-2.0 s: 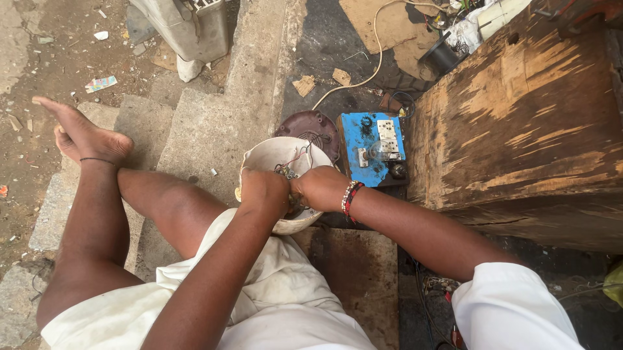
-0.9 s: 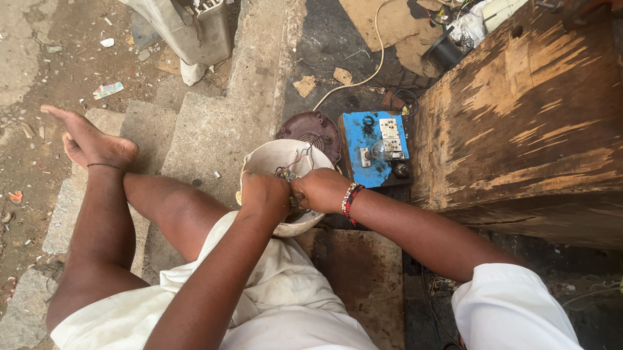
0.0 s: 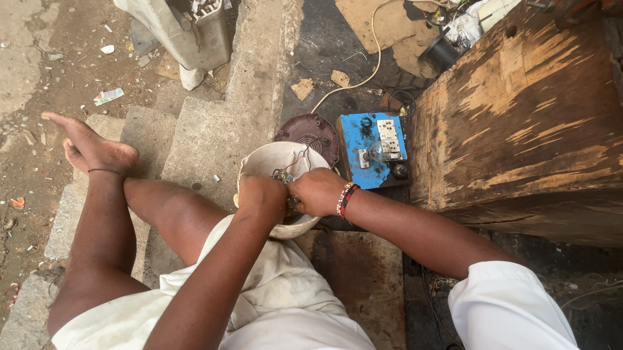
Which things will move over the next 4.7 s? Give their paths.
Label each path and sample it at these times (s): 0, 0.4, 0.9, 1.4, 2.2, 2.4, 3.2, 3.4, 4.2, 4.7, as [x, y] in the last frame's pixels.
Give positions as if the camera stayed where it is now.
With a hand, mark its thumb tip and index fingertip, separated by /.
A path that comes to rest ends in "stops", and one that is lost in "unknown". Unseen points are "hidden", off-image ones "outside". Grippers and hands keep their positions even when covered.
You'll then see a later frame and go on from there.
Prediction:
white mixer housing with wiring: [285, 186] [313, 174] [344, 155] [374, 134] [368, 129] [383, 116] hidden hidden hidden hidden
left hand: [280, 211]/[275, 204] [308, 201]/[301, 192] [334, 180]/[327, 172] [363, 162]/[355, 156] [371, 192]/[345, 168] [383, 185]/[354, 163] unknown
right hand: [298, 208]/[302, 199] [328, 197]/[331, 187] [363, 179]/[363, 170] [392, 160]/[395, 152] [400, 167]/[408, 155] [427, 160]/[434, 146] unknown

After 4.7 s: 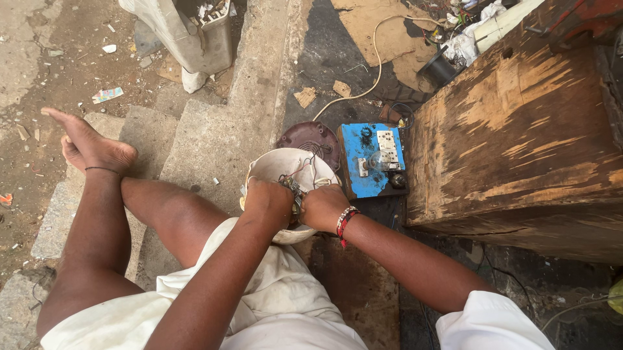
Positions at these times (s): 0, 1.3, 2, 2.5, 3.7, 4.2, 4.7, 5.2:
white mixer housing with wiring: [291, 192] [265, 210] [260, 210] stops
left hand: [283, 216]/[278, 207] [264, 221]/[261, 215] [258, 219]/[255, 215] [261, 223]/[255, 217] [258, 220]/[255, 217] stops
right hand: [304, 220]/[310, 218] [269, 219]/[272, 219] [263, 219]/[266, 219] stops

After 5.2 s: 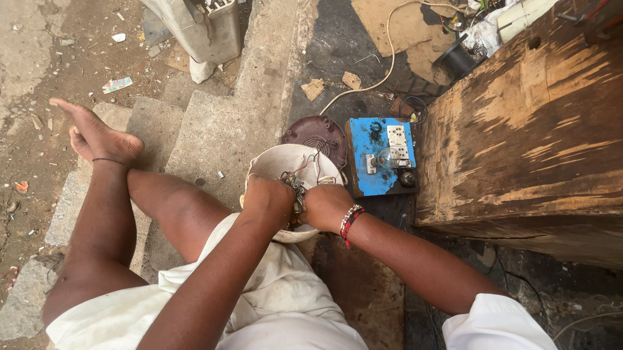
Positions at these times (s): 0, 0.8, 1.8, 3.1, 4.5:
right hand: [301, 221]/[315, 216] [300, 218]/[313, 215] [300, 215]/[313, 211] [300, 211]/[314, 207] [298, 210]/[313, 203]

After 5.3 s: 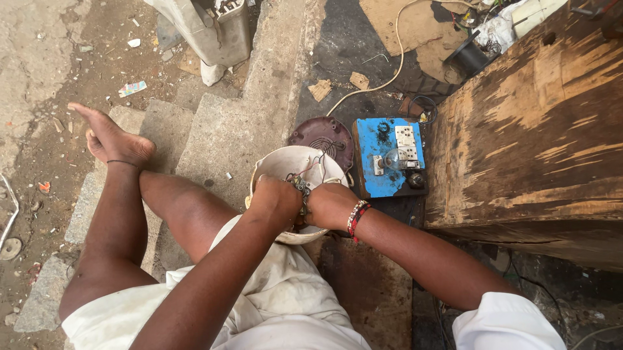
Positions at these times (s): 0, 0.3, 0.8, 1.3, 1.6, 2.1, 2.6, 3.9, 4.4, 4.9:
left hand: [288, 215]/[285, 209] [292, 217]/[286, 208] [292, 219]/[284, 209] [290, 223]/[282, 212] [289, 220]/[283, 211] [291, 221]/[284, 210] [292, 224]/[282, 212] [293, 229]/[280, 215] stops
right hand: [308, 221]/[320, 216] [310, 221]/[321, 217] [313, 221]/[321, 219] [310, 218]/[316, 214] [312, 215]/[318, 214] [312, 214]/[317, 216] [311, 216]/[317, 219] [308, 221]/[311, 223] [307, 223]/[309, 219] [305, 220]/[306, 213]

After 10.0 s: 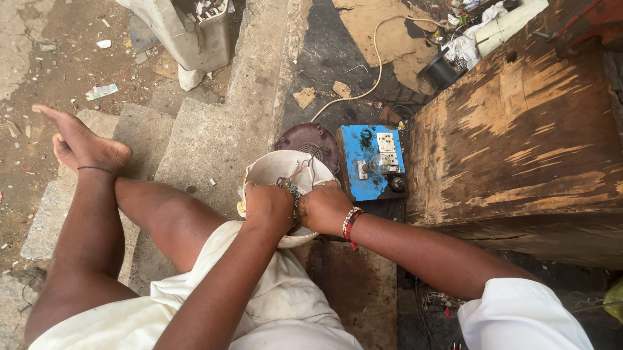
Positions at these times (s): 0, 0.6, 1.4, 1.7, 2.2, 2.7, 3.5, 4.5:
white mixer housing with wiring: [290, 195] [290, 195] [290, 196] [290, 196] [287, 197] [280, 197] [263, 187] [262, 184]
left hand: [284, 218]/[279, 211] [285, 218]/[280, 210] [284, 217]/[279, 210] [284, 217]/[280, 210] [282, 220]/[277, 213] [283, 224]/[268, 213] [271, 222]/[251, 211] [270, 219]/[250, 208]
right hand: [307, 216]/[308, 219] [307, 219]/[307, 218] [304, 219]/[305, 221] [303, 218]/[306, 220] [300, 217]/[300, 216] [297, 216]/[298, 207] [286, 204]/[287, 204] [287, 201]/[288, 204]

